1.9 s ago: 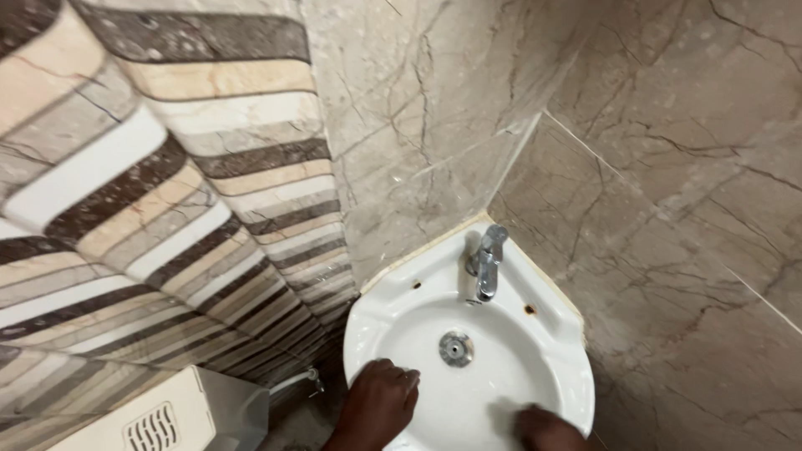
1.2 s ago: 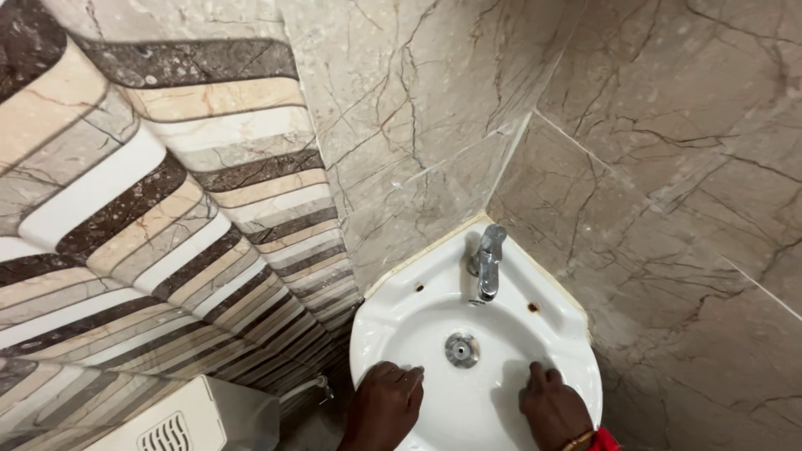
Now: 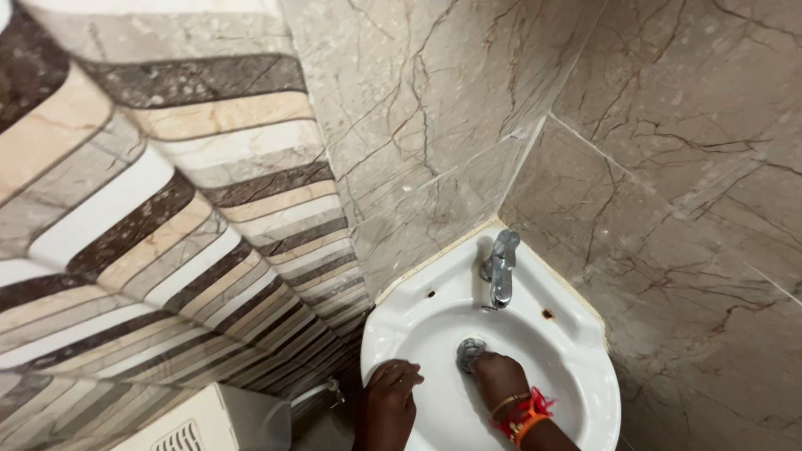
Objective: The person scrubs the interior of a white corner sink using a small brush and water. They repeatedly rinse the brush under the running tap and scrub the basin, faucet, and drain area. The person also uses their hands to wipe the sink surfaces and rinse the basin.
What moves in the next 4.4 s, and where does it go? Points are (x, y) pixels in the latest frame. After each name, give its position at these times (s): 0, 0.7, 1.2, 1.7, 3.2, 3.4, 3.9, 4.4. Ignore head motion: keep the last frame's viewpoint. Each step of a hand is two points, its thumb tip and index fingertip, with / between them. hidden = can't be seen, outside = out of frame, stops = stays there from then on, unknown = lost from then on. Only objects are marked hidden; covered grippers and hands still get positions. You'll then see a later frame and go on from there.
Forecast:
small grey scrubber: (470, 360) (487, 347) (420, 381) hidden (394, 341) (431, 364) (426, 447) (421, 329)
left hand: (405, 388)/(418, 380) (404, 378)/(414, 377) (399, 364)/(407, 350) (387, 351)/(391, 337) (391, 356)/(386, 327) (388, 368)/(384, 335) (377, 333)/(372, 313) (402, 373)/(406, 346)
right hand: (477, 368)/(478, 370) (490, 355)/(490, 357) (412, 398)/(415, 381) (510, 439)/(480, 431) (409, 341)/(391, 327) (451, 368)/(431, 360) (442, 449)/(422, 438) (440, 344)/(421, 324)

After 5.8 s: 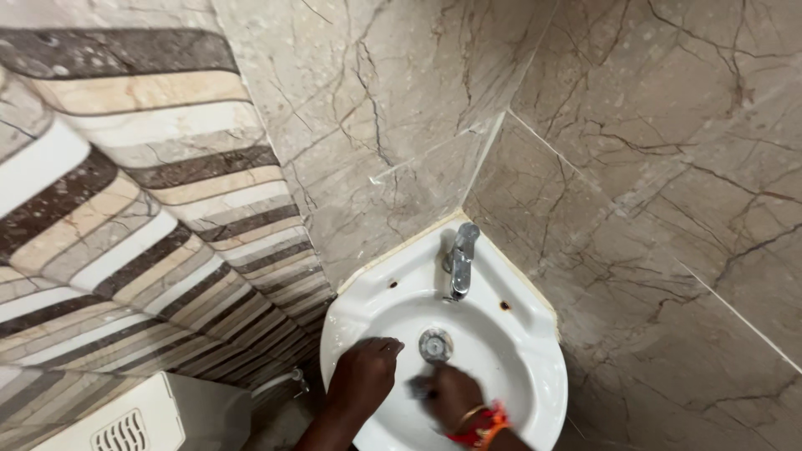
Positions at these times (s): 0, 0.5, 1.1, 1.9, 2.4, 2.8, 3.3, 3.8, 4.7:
small grey scrubber: (421, 387) (399, 343) (413, 387) (427, 386) (418, 326) (455, 316) (442, 416) (468, 404) (508, 385)
left hand: (392, 355)/(399, 346) (387, 362)/(397, 348) (394, 367)/(397, 365) (420, 397)/(420, 381) (414, 339)/(418, 340) (440, 325)/(446, 319) (450, 425)/(445, 424) (463, 414)/(463, 417) (504, 388)/(499, 400)
right hand: (428, 393)/(427, 374) (395, 360)/(398, 346) (415, 390)/(415, 384) (427, 395)/(419, 385) (455, 353)/(458, 353) (464, 355)/(458, 350) (511, 409)/(507, 401) (510, 414)/(514, 418) (518, 419)/(517, 420)

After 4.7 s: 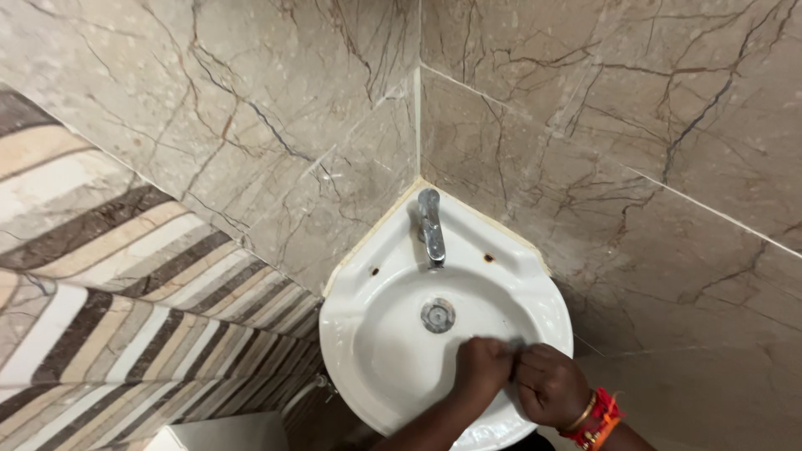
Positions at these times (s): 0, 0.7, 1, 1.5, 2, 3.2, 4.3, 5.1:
small grey scrubber: (514, 347) (504, 368) (489, 354) (466, 331) (446, 311) (453, 339) hidden (453, 310)
left hand: (510, 351)/(508, 364) (505, 375)/(491, 381) (409, 339)/(411, 340) (442, 370)/(445, 373) (439, 325)/(444, 325) (435, 343)/(437, 342) (449, 320)/(451, 320) (456, 311)/(448, 313)
right hand: (524, 381)/(523, 383) (519, 384)/(524, 388) (514, 382)/(522, 386) (514, 389)/(518, 390) (516, 377)/(522, 381) (502, 388)/(503, 388) stops

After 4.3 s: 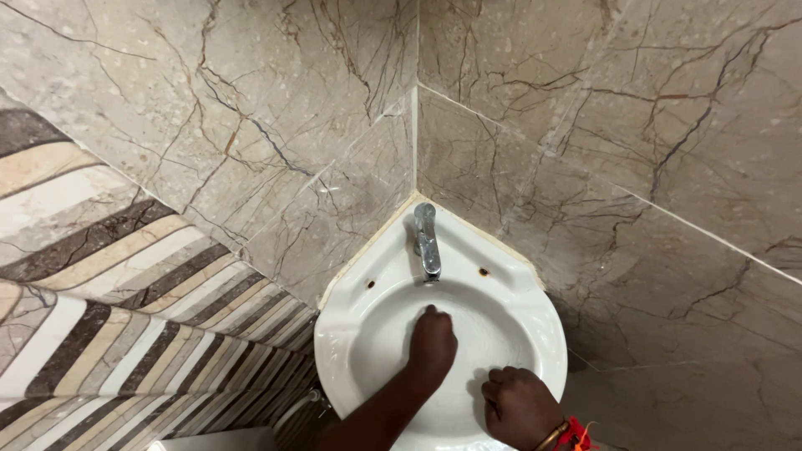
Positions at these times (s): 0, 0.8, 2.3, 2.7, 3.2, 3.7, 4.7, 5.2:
small grey scrubber: hidden (446, 322) (480, 373) (419, 327) (458, 334) (500, 342) (540, 331) (528, 386)
left hand: (442, 332)/(444, 332) (450, 323)/(441, 325) (474, 380)/(468, 387) (402, 339)/(403, 336) (400, 375)/(403, 375) (499, 344)/(497, 352) (526, 332)/(530, 317) (533, 407)/(533, 400)
right hand: (493, 404)/(494, 404) (492, 403)/(493, 403) (487, 408)/(486, 408) (488, 409)/(488, 408) (489, 413)/(488, 412) (536, 369)/(531, 373) (551, 346)/(548, 325) (549, 407)/(530, 387)

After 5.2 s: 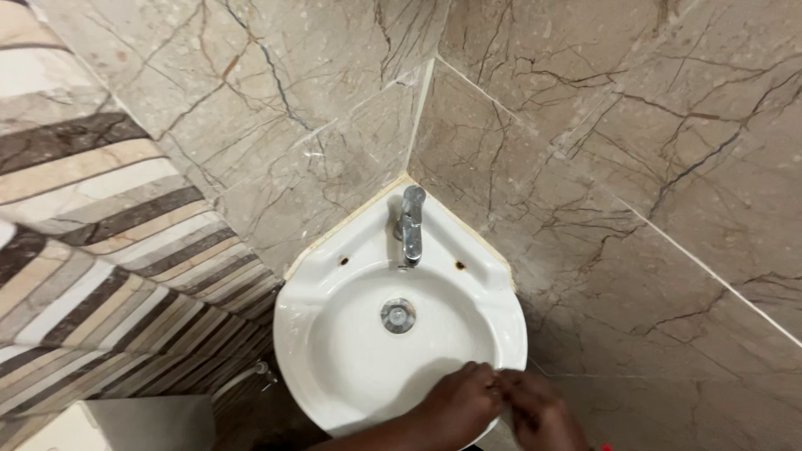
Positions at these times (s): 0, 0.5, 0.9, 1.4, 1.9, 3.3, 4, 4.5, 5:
small grey scrubber: (497, 380) (522, 296) (499, 376) (464, 386) hidden (375, 412) (289, 343) (476, 368) (368, 293)
left hand: (500, 401)/(500, 394) (518, 311)/(515, 310) (503, 385)/(486, 387) (460, 406)/(456, 400) (399, 381)/(401, 383) (295, 334)/(309, 321) (286, 348)/(310, 348) (389, 387)/(378, 368) (383, 339)/(358, 306)
right hand: (513, 403)/(497, 381) (540, 332)/(526, 295) (520, 394)/(506, 385) (497, 401)/(480, 379) (467, 371)/(447, 341) (390, 404)/(368, 407) (315, 335)/(289, 338) (485, 364)/(464, 367) (373, 306)/(370, 300)

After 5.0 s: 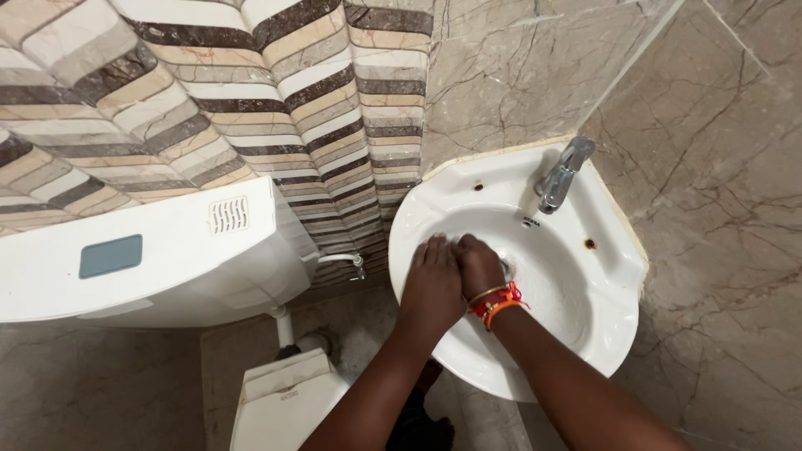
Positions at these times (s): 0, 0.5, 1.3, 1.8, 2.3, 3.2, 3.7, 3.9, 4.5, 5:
small grey scrubber: (456, 242) (539, 254) (517, 164) (472, 171) (468, 186) (486, 204) (435, 312) (509, 375) (478, 264) (443, 318)
left hand: (455, 285)/(446, 245) (420, 281)/(400, 236) (422, 254)/(419, 216) (426, 249)/(423, 203) (426, 248)/(424, 203) (425, 245)/(436, 220) (418, 268)/(436, 243) (427, 342)/(426, 342) (435, 354)/(428, 347) (429, 336)/(425, 337)
right hand: (455, 255)/(454, 250) (543, 272)/(545, 252) (519, 179)/(521, 170) (489, 188)/(481, 171) (482, 209)/(474, 188) (497, 222)/(494, 192) (444, 320)/(438, 311) (519, 380)/(514, 375) (477, 271)/(470, 265) (448, 325)/(439, 310)

